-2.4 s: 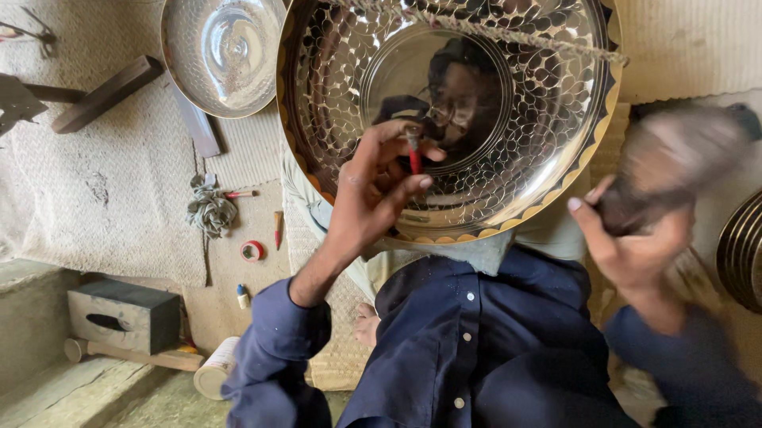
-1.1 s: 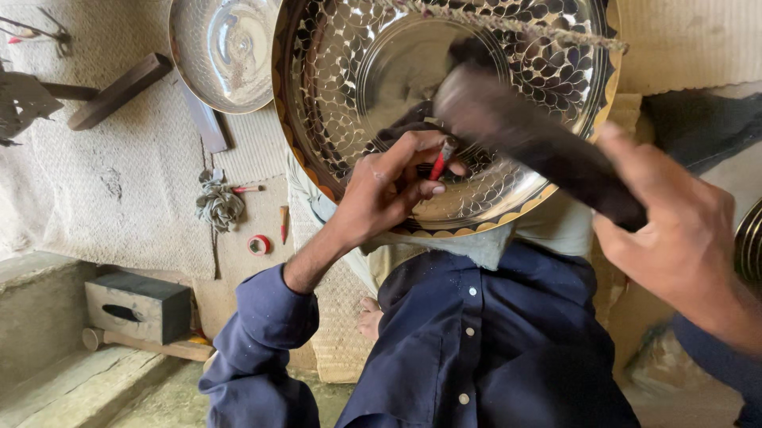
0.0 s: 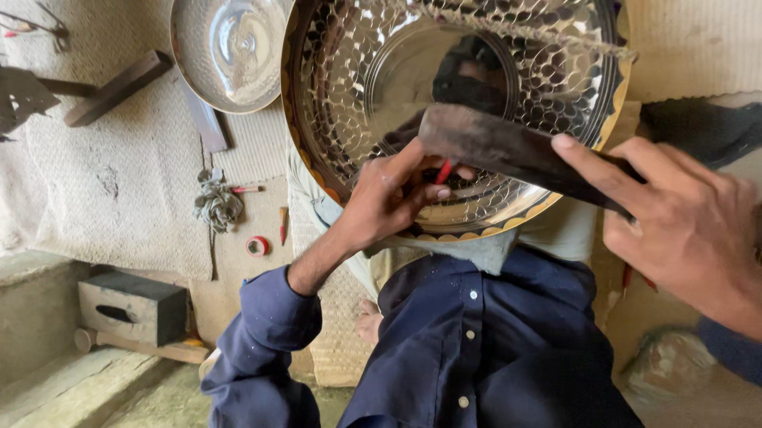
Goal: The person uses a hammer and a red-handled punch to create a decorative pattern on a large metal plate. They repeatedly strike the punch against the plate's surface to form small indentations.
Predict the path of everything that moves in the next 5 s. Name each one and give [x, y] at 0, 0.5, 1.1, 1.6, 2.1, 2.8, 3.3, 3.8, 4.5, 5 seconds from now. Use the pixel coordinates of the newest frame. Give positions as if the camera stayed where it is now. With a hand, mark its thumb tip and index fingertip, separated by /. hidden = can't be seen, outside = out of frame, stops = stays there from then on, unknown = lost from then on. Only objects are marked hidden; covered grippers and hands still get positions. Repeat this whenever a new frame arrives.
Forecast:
dark wooden mallet bar: [530, 156] [548, 132] [592, 89] [539, 128] [537, 149] [540, 145] [717, 142] [562, 99] [593, 98] [565, 83]
red-handled punch: [445, 170] [434, 154] [440, 157] [444, 158] [443, 163] [440, 164] [436, 151] [436, 156] [423, 144] [419, 143]
left hand: [446, 189]/[456, 144] [438, 179]/[444, 138] [438, 181]/[443, 140] [440, 180]/[449, 140] [435, 182]/[452, 137] [432, 180]/[447, 137] [433, 173]/[439, 133] [431, 173]/[443, 133] [435, 161]/[421, 122] [431, 161]/[418, 124]
right hand: [602, 201]/[600, 120] [604, 200]/[609, 131] [614, 182]/[610, 95] [609, 188]/[599, 106] [611, 192]/[614, 106] [620, 181]/[604, 103] [642, 163]/[673, 131] [619, 171]/[598, 85] [620, 151]/[668, 75] [639, 125]/[649, 50]

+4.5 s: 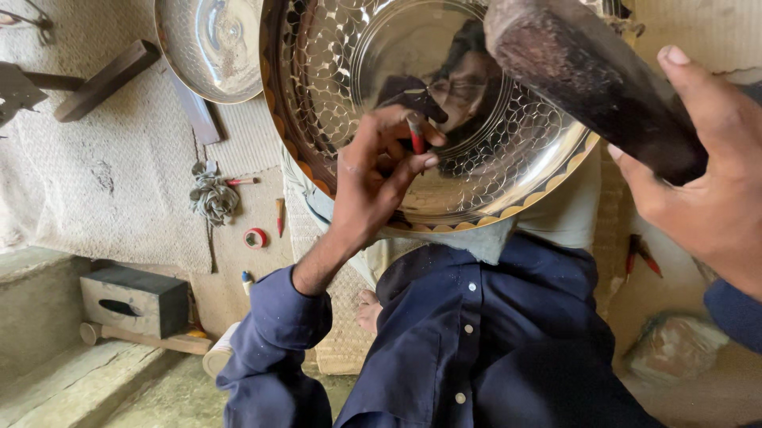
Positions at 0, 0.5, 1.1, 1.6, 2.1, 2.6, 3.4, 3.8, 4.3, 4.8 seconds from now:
dark wooden mallet bar: [593, 86] [563, 70] [517, 106] [518, 104] [598, 64] [523, 106] [524, 104] [605, 70] [521, 98] [541, 117]
red-handled punch: [417, 138] [412, 137] [417, 142] [422, 141] [428, 134] [423, 143] [424, 141] [430, 137] [428, 140] [431, 146]
left hand: [429, 155]/[414, 116] [426, 155]/[411, 118] [429, 156]/[414, 116] [432, 157]/[420, 116] [433, 157]/[425, 120] [434, 156]/[424, 115] [437, 156]/[428, 112] [436, 159]/[430, 115] [435, 161]/[428, 121] [435, 160]/[436, 115]
right hand: [622, 141]/[672, 59] [642, 112]/[652, 32] [613, 125]/[553, 50] [630, 138]/[565, 77] [620, 139]/[585, 44] [630, 143]/[609, 96] [631, 138]/[583, 71] [652, 146]/[580, 81] [616, 152]/[577, 61] [624, 145]/[589, 95]

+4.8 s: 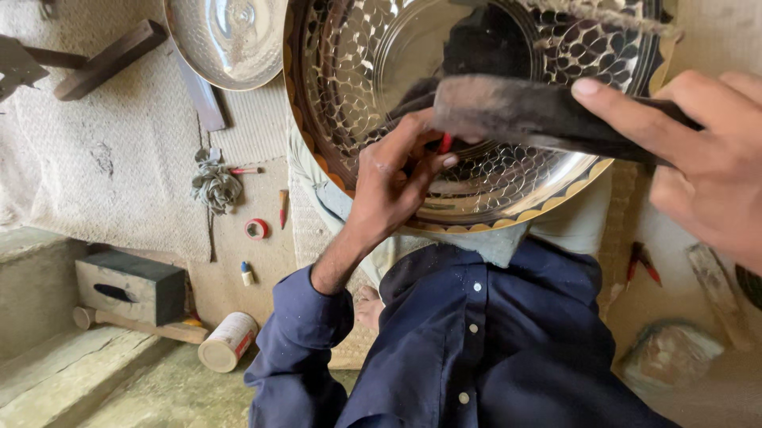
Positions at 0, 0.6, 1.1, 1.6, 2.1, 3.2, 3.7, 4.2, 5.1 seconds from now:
dark wooden mallet bar: [560, 117] [631, 66] [726, 186] [720, 198] [735, 234] [653, 107] [549, 136] [555, 138] [568, 144]
red-handled punch: [446, 141] [448, 134] [431, 125] [468, 142] [476, 156] [485, 152] [476, 160] [480, 155] [483, 158]
left hand: [449, 156]/[454, 109] [446, 154]/[456, 109] [440, 154]/[434, 103] [465, 173]/[476, 124] [468, 178]/[488, 135] [475, 173]/[502, 124] [476, 176]/[496, 126] [473, 172]/[498, 129] [476, 174]/[503, 130]
right hand: [643, 149]/[613, 96] [650, 147]/[623, 86] [633, 186]/[743, 147] [626, 218]/[704, 186] [673, 215]/[701, 203] [639, 182]/[668, 117] [633, 179]/[663, 127] [633, 190]/[636, 116] [634, 193]/[654, 123]

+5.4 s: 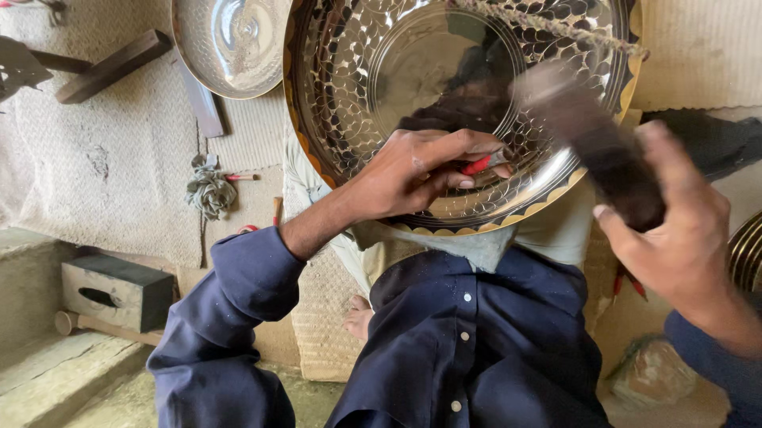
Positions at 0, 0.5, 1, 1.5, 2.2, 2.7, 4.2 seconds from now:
dark wooden mallet bar: [593, 143] [616, 125] [604, 135] [588, 168] [685, 185] [679, 187] [649, 189]
red-handled punch: [479, 165] [480, 167] [482, 169] [486, 173] [466, 147] [468, 183] [476, 187]
left hand: [470, 181]/[500, 138] [473, 184]/[500, 141] [471, 184]/[497, 147] [475, 191]/[497, 156] [467, 173]/[489, 133] [458, 208]/[484, 159] [466, 208]/[499, 162]
right hand: [616, 207]/[647, 131] [615, 195]/[649, 125] [620, 206]/[667, 116] [636, 209]/[649, 140] [611, 220]/[677, 184] [587, 235]/[673, 194] [590, 255]/[649, 174]

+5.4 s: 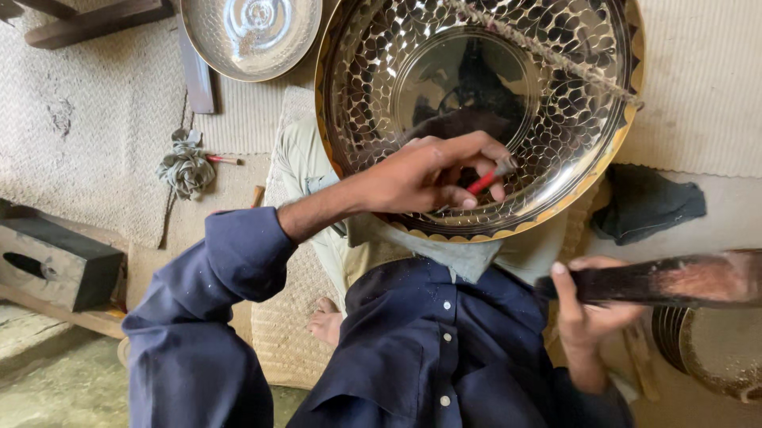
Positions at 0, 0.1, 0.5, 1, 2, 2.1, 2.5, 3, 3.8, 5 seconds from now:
dark wooden mallet bar: [661, 281] [638, 263] [650, 261] [576, 259] [624, 237] [561, 241] [631, 234] [627, 231] [655, 236] [629, 231]
red-handled punch: [487, 180] [491, 191] [491, 210] [491, 211] [493, 211] [492, 212] [493, 205] [494, 210] [490, 207] [487, 209]
left hand: [477, 204]/[510, 161] [476, 215]/[514, 176] [473, 230]/[519, 199] [474, 232]/[519, 198] [474, 230]/[519, 202] [472, 228]/[518, 202] [452, 207]/[520, 195] [463, 217]/[517, 205] [454, 209]/[518, 198] [448, 210]/[513, 202]
right hand: [557, 263]/[645, 250] [547, 264]/[621, 247] [562, 283]/[634, 260] [570, 289]/[625, 264] [566, 286]/[626, 239] [560, 289]/[594, 239] [566, 284]/[645, 235] [565, 282]/[633, 234] [571, 282]/[659, 241] [572, 281]/[633, 231]

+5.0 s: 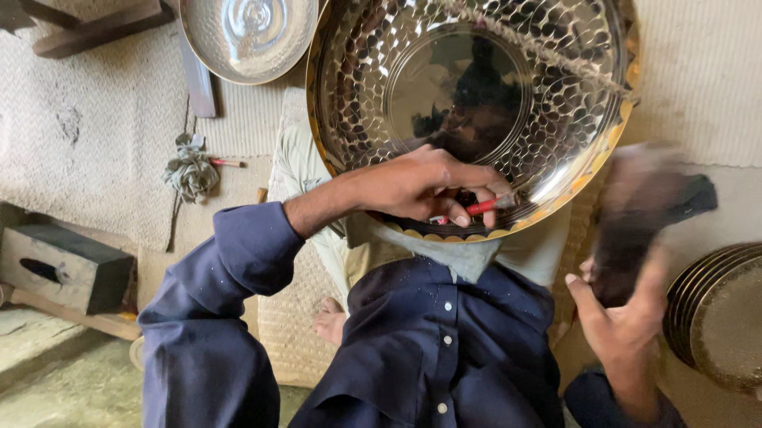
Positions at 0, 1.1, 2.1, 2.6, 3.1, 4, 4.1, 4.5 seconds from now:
dark wooden mallet bar: [633, 226] [675, 272] [674, 267] [675, 313] [620, 215] [603, 218] [634, 215] [643, 220]
red-handled punch: [486, 206] [470, 141] [491, 197] [494, 204] [496, 194] [499, 204] stops
left hand: [446, 208]/[511, 198] [466, 171]/[492, 125] [478, 220]/[514, 181] [476, 220]/[517, 191] [477, 211]/[519, 182] [477, 217]/[525, 192] [475, 215]/[525, 192] [471, 213]/[524, 191]
right hand: [576, 277]/[638, 226] [577, 265]/[670, 250] [574, 272]/[651, 252] [616, 287]/[721, 298] [581, 269]/[645, 220] [585, 265]/[639, 218] [588, 267]/[653, 215] [585, 269]/[641, 220]

